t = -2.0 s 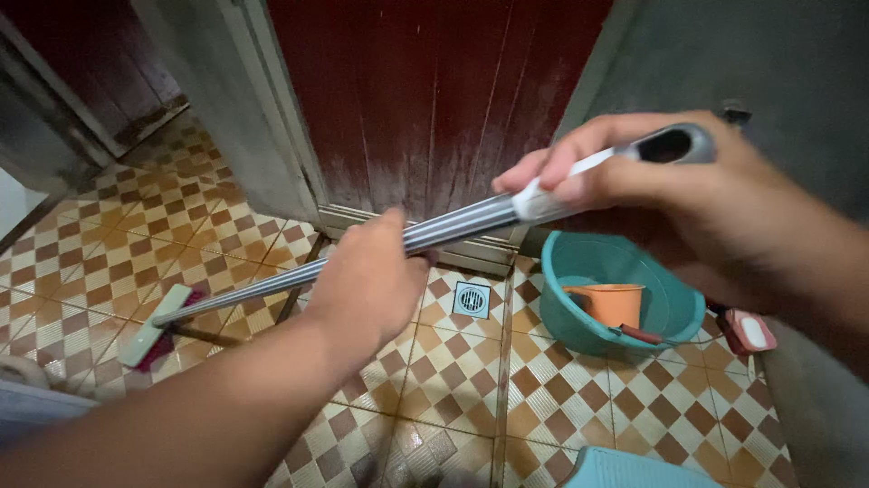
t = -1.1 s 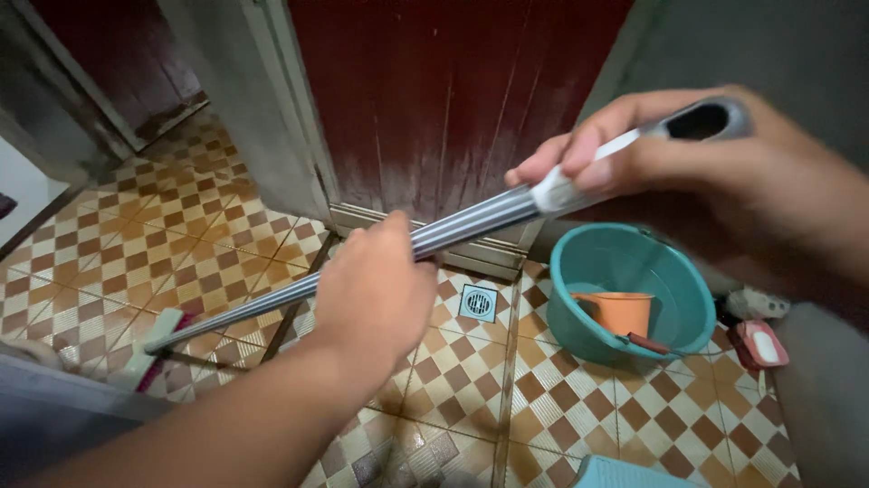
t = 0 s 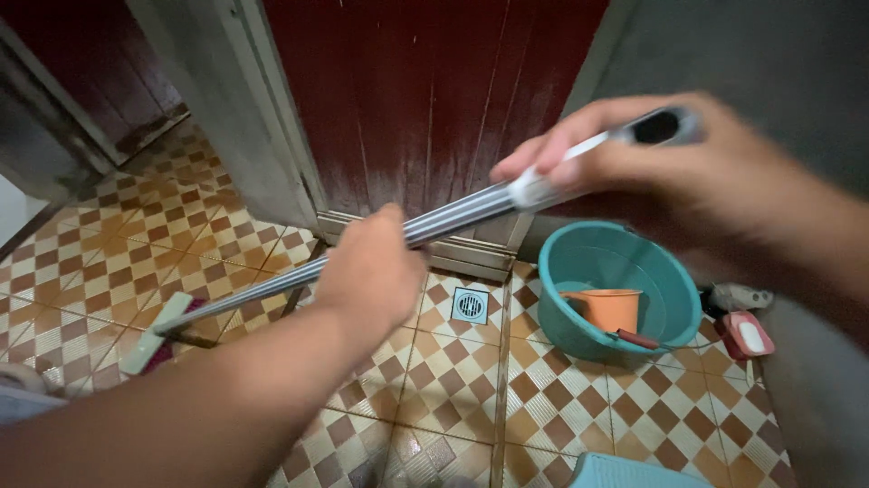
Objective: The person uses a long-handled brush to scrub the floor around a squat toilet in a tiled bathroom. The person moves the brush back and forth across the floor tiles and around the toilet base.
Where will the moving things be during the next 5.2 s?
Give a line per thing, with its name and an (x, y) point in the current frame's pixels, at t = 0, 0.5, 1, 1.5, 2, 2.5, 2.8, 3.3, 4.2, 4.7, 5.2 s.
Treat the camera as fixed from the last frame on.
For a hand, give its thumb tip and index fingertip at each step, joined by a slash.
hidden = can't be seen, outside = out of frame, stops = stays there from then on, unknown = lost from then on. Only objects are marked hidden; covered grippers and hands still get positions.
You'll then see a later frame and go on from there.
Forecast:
long-handled scrub brush with striped grey handle: (415, 232) (349, 266) (415, 252) (366, 269) (399, 234) (469, 215) (459, 217) (464, 226) (478, 304) (555, 340) (596, 386)
left hand: (409, 254)/(404, 249) (345, 291)/(341, 288) (402, 278)/(398, 276) (349, 296)/(355, 291) (374, 257)/(385, 250) (438, 240)/(447, 234) (461, 237)/(441, 233) (469, 242)/(447, 241) (470, 308)/(463, 302) (516, 335)/(528, 332) (541, 374)/(556, 360)
right hand: (555, 183)/(546, 179) (447, 241)/(438, 233) (561, 193)/(552, 192) (474, 234)/(470, 228) (493, 220)/(488, 210) (609, 180)/(578, 190) (577, 205)/(563, 191) (612, 204)/(605, 196) (693, 349)/(688, 344) outside outside

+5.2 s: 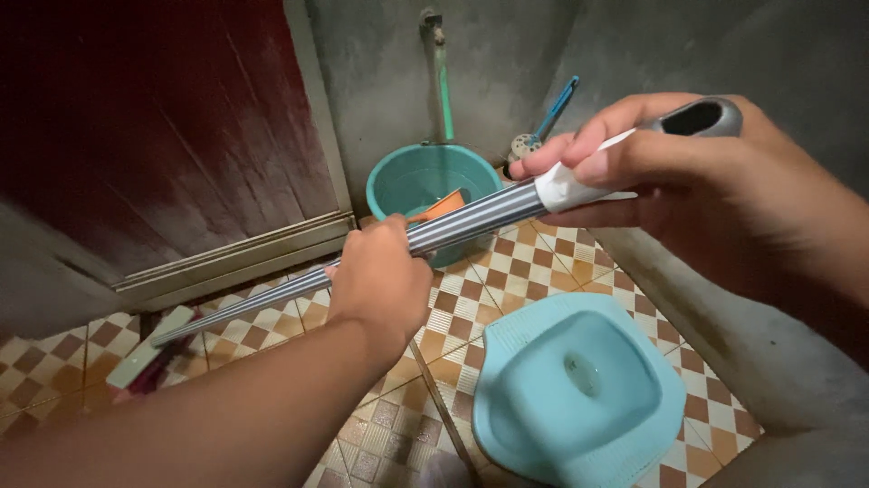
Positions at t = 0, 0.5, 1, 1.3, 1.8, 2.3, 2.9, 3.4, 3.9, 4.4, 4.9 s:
long-handled scrub brush with striped grey handle: (424, 237) (451, 232) (448, 218) (439, 243) (472, 230) (516, 230) (488, 245) (468, 263) (457, 270) (491, 262) (481, 265)
left hand: (399, 266)/(408, 251) (413, 270)/(442, 254) (428, 245)/(431, 237) (417, 263)/(428, 259) (462, 257)/(463, 239) (501, 253)/(505, 232) (459, 270)/(460, 271) (447, 288)/(455, 289) (428, 292)/(439, 297) (450, 290)/(461, 289) (443, 298)/(450, 296)
right hand: (583, 165)/(576, 178) (620, 164)/(610, 170) (616, 154)/(596, 162) (584, 206)/(568, 200) (616, 189)/(605, 190) (724, 173)/(703, 178) (656, 205)/(641, 200) (615, 240)/(602, 238) (602, 253)/(591, 249) (671, 240)/(651, 234) (660, 233)/(639, 234)

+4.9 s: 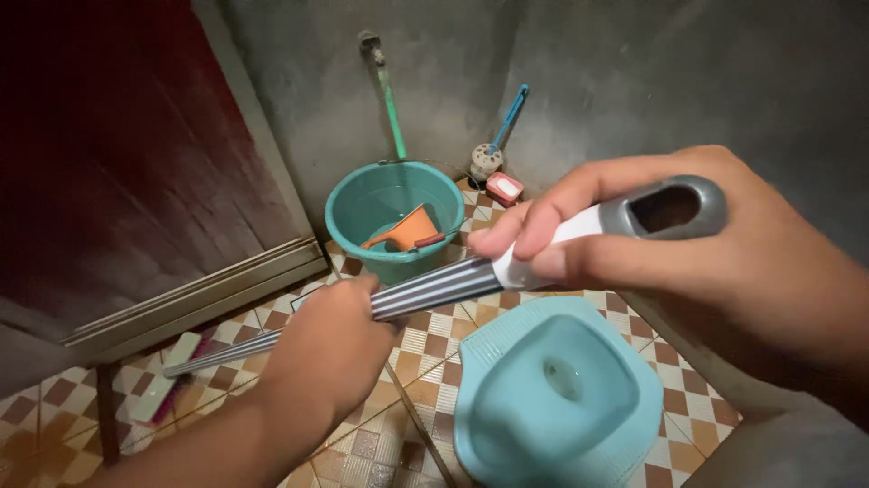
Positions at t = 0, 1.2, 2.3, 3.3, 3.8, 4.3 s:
long-handled scrub brush with striped grey handle: (387, 302) (374, 285) (336, 290) (308, 312) (201, 436) outside
left hand: (369, 334)/(377, 330) (385, 300)/(382, 303) (352, 311)/(347, 308) (323, 325)/(321, 344) (253, 420)/(247, 419) outside
right hand: (536, 263)/(518, 265) (521, 240)/(507, 233) (438, 255)/(430, 257) (480, 276)/(466, 269) outside unknown

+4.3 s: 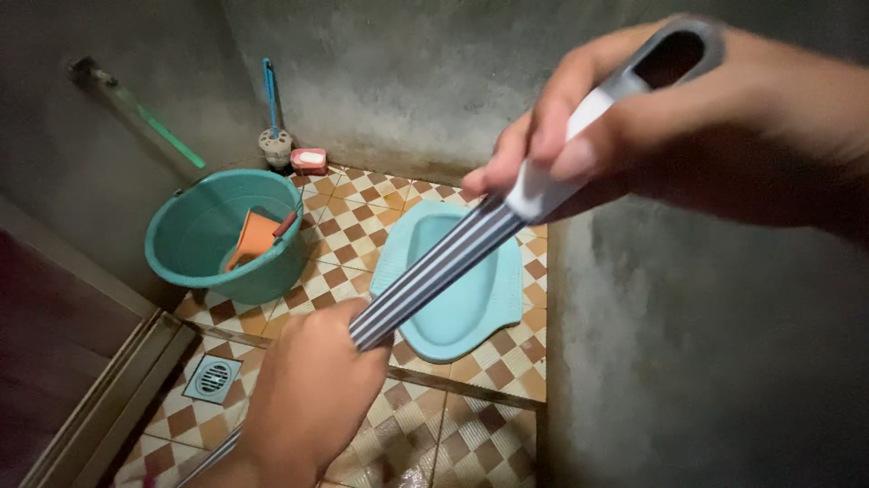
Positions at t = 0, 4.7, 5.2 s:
long-handled scrub brush with striped grey handle: (373, 325) (329, 421) (276, 445)
left hand: (372, 342)/(365, 359) (341, 414)/(329, 418) (322, 449)/(310, 449)

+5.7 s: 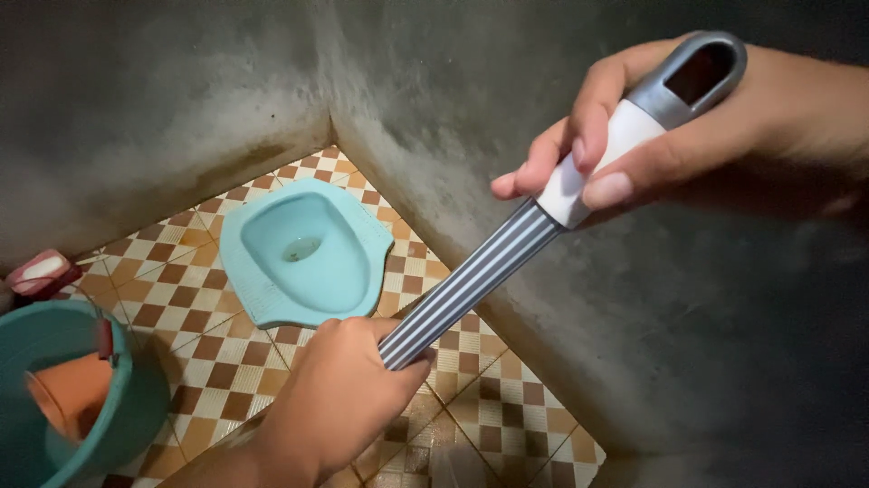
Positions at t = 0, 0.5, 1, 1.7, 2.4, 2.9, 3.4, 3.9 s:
long-handled scrub brush with striped grey handle: (403, 344) (412, 320) (402, 324) (388, 430) outside outside hidden hidden
left hand: (422, 359)/(380, 382) (434, 343)/(394, 356) (427, 346)/(415, 354) (427, 443)/(394, 446) outside outside outside outside
right hand: (607, 204)/(593, 173) (455, 284)/(456, 255) (400, 315)/(406, 283) (373, 443)/(399, 396) outside unknown

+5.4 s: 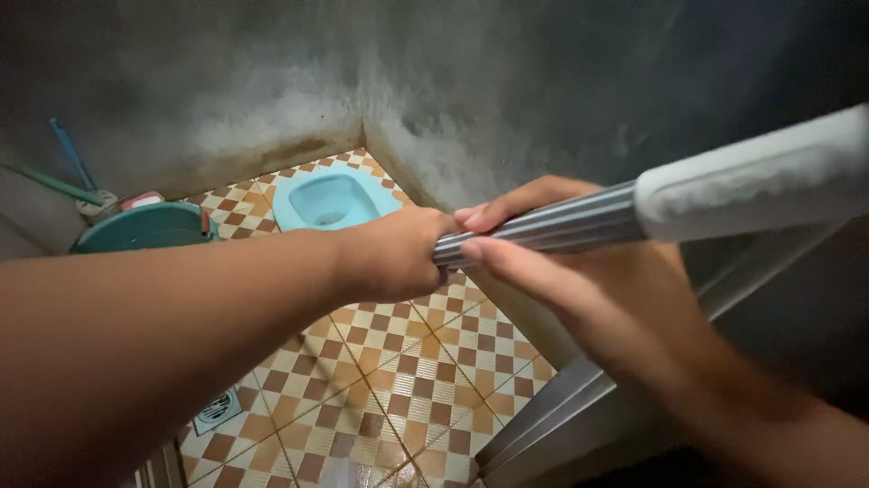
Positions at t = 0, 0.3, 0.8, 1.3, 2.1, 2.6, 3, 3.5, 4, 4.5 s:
long-handled scrub brush with striped grey handle: (455, 249) (403, 237) (404, 133) (369, 70) (359, 187) (430, 209) (455, 193) (454, 244) (454, 270) (470, 276)
left hand: (441, 269)/(452, 265) (401, 263)/(405, 257) (400, 175)/(409, 183) (361, 106)/(370, 112) (326, 218)/(337, 220) (371, 225)/(385, 204) (389, 217)/(399, 193) (389, 249)/(424, 227) (394, 267)/(421, 244) (407, 262)/(424, 267)
right hand: (472, 252)/(469, 234) (402, 228)/(396, 224) (385, 91)/(383, 92) (344, 37)/(344, 40) (356, 153)/(354, 159) (386, 218)/(361, 228) (412, 201)/(386, 210) (421, 245)/(403, 256) (412, 273)/(394, 280) (401, 276)/(397, 283)

